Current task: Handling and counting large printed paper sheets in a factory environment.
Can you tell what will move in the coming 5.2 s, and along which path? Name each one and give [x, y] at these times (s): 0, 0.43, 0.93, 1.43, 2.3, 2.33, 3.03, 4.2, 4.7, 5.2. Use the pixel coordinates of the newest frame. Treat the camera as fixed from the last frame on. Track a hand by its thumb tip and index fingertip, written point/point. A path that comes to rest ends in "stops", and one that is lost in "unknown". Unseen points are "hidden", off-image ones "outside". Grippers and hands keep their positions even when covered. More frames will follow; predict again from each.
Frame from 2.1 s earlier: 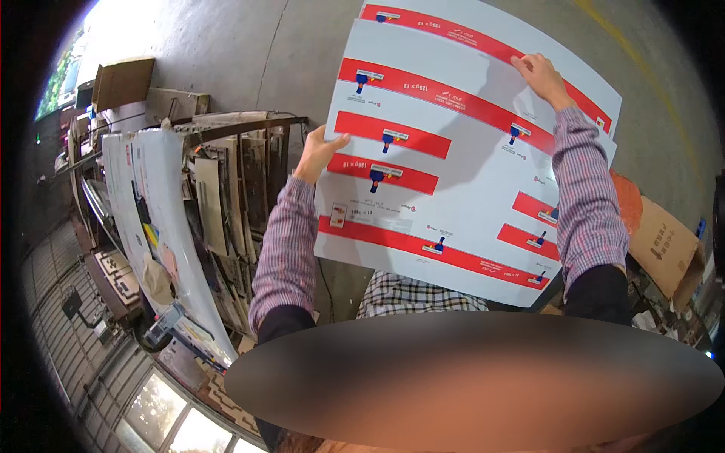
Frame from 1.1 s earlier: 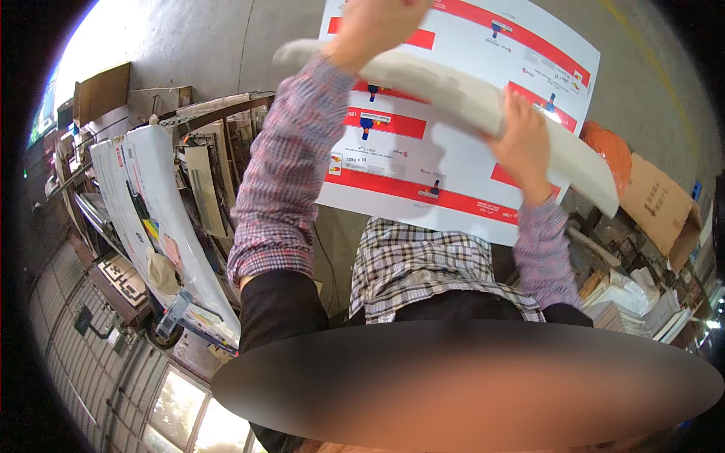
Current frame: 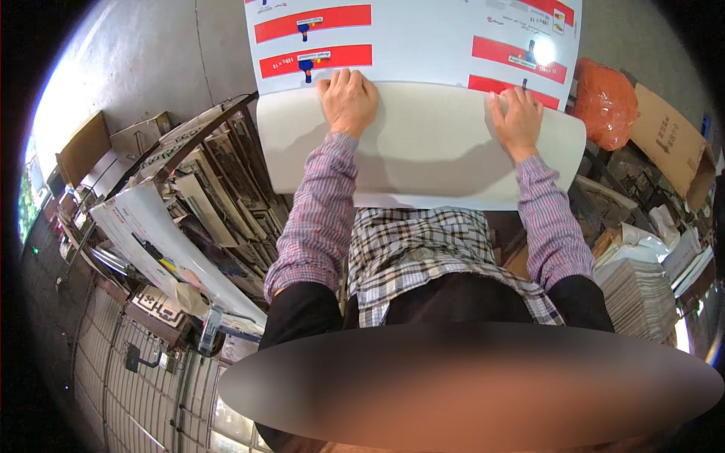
batch of red-and-white printed sheets: [431, 145] [417, 136] [421, 131] [424, 145] outside outside [464, 185] [619, 376] [618, 355] [617, 361]
left hand: [363, 78]/[359, 87] [274, 92]/[275, 93] [271, 83]/[271, 83] [252, 121]/[250, 137] [250, 44]/[239, 53] [258, 39]/[247, 48] [257, 32]/[257, 46] unknown
right hand: [494, 94]/[508, 96] [551, 111]/[556, 112] [564, 107]/[566, 106] [593, 152]/[593, 155] [576, 50]/[582, 67] [579, 53]/[585, 69] [574, 261]/[561, 257] [534, 433]/[528, 431] [547, 387]/[543, 381] [541, 388]/[541, 380]

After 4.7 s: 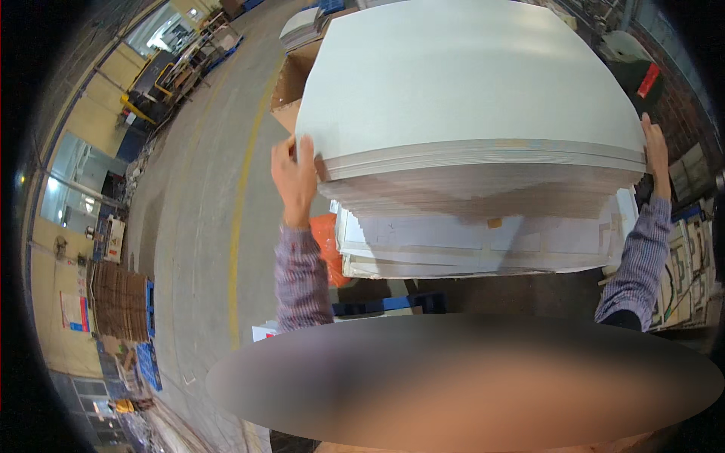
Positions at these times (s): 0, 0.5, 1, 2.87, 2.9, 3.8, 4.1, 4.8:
batch of red-and-white printed sheets: [470, 82] [476, 77] [446, 90] hidden hidden hidden hidden hidden
batch of red-and-white printed sheets: [264, 333] [264, 333] [264, 333] [277, 434] [278, 437] [292, 448] [313, 429] [322, 442]
left hand: [311, 140]/[302, 143] [288, 148]/[294, 156] [297, 166]/[292, 157] [388, 432]/[374, 432] [386, 429]/[369, 429] [338, 438]/[329, 436] [320, 424]/[312, 432] outside
right hand: [642, 120]/[641, 125] [649, 133]/[641, 132] [649, 135]/[649, 129] [341, 344]/[345, 341] [335, 347]/[339, 345] [327, 378]/[326, 376] [320, 371]/[304, 369] [319, 373]/[306, 367]

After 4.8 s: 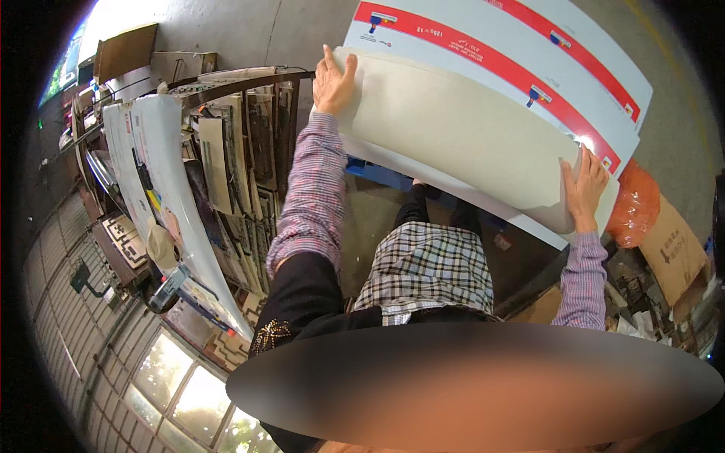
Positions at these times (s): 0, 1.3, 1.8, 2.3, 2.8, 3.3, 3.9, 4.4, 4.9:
batch of red-and-white printed sheets: [464, 130] [515, 120] [535, 82] [485, 205] [492, 169] [487, 169] [489, 195] [502, 149] [549, 42]
left hand: [349, 58]/[324, 45] [347, 145]/[345, 130] outside [447, 104]/[436, 106] [455, 91]/[446, 95] [358, 64]/[354, 68] [324, 88]/[304, 95] [338, 47]/[333, 50] [372, 6]/[349, 6]
right hand: [569, 161]/[586, 141] [569, 59]/[580, 73] [551, 138]/[570, 100] [490, 235]/[501, 205] [554, 162]/[559, 175] [595, 206]/[597, 208] [600, 270]/[596, 271] [615, 216]/[611, 223] [635, 164]/[633, 179]

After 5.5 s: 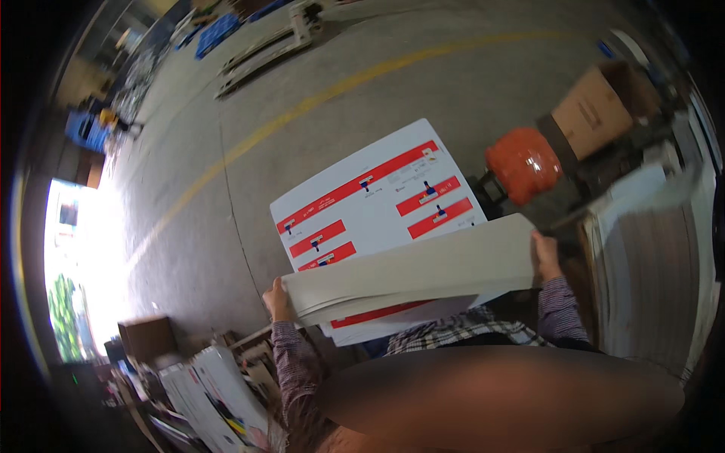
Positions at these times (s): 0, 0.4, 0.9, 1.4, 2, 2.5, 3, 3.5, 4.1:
batch of red-and-white printed sheets: [413, 272] [470, 297] [677, 346] [713, 273] [701, 268] [704, 263] [702, 246] hidden hidden
batch of red-and-white printed sheets: [379, 221] [379, 221] [379, 221] [379, 221] [379, 221] [379, 221] [379, 221] [376, 241] [377, 242]
left hand: [279, 279]/[284, 290] [342, 180]/[343, 190] unknown
right hand: [532, 230]/[533, 241] [588, 353]/[575, 362] unknown

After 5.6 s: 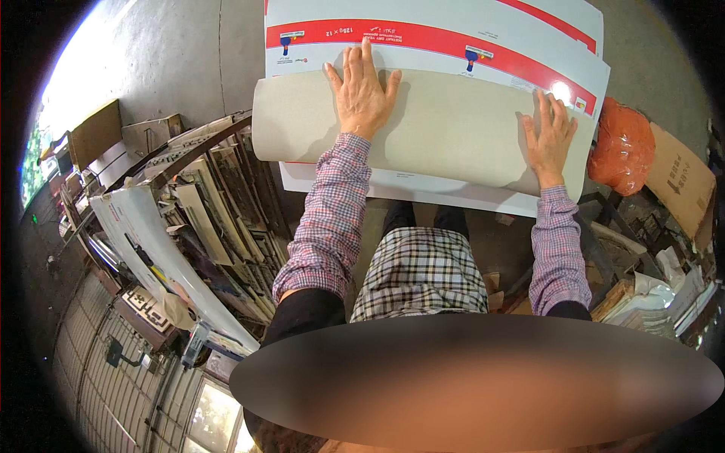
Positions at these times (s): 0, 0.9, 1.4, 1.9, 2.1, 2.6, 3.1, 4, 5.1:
batch of red-and-white printed sheets: [436, 125] [474, 195] [532, 197] [422, 130] [389, 136] [423, 99] [417, 279] [474, 179] [521, 295]
left hand: [395, 74]/[362, 44] [268, 142]/[263, 126] [293, 186]/[303, 184] [297, 212]/[296, 194] [293, 202]/[295, 193] [258, 69]/[250, 55] [393, 128]/[384, 131] [296, 121]/[298, 120] [263, 160]/[255, 173]
right hand: [526, 119]/[541, 94] [523, 227]/[507, 206] [507, 228]/[500, 210] [451, 4]/[469, 5] [472, 30]/[491, 26] [468, 120]/[483, 80] [479, 200]/[494, 170] [563, 166]/[570, 165] [602, 220]/[599, 226]

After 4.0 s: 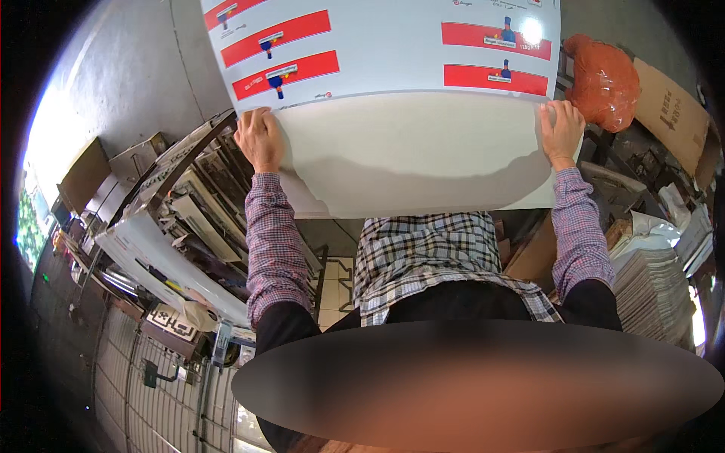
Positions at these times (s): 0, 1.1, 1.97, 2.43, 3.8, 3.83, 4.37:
batch of red-and-white printed sheets: [413, 153] [419, 167] outside [447, 151] [641, 327] [640, 323] [631, 350]
left hand: [265, 112]/[267, 110] [243, 157]/[239, 170] [235, 62]/[227, 64] [217, 112]/[224, 122] [700, 296]/[707, 280] [700, 291]/[708, 273] [690, 315]/[691, 302]
right hand: [542, 107]/[550, 105] [591, 159]/[589, 164] [584, 40]/[591, 59] [582, 193]/[574, 192] [571, 381]/[565, 379] [575, 369]/[568, 367] [563, 387]/[560, 378]

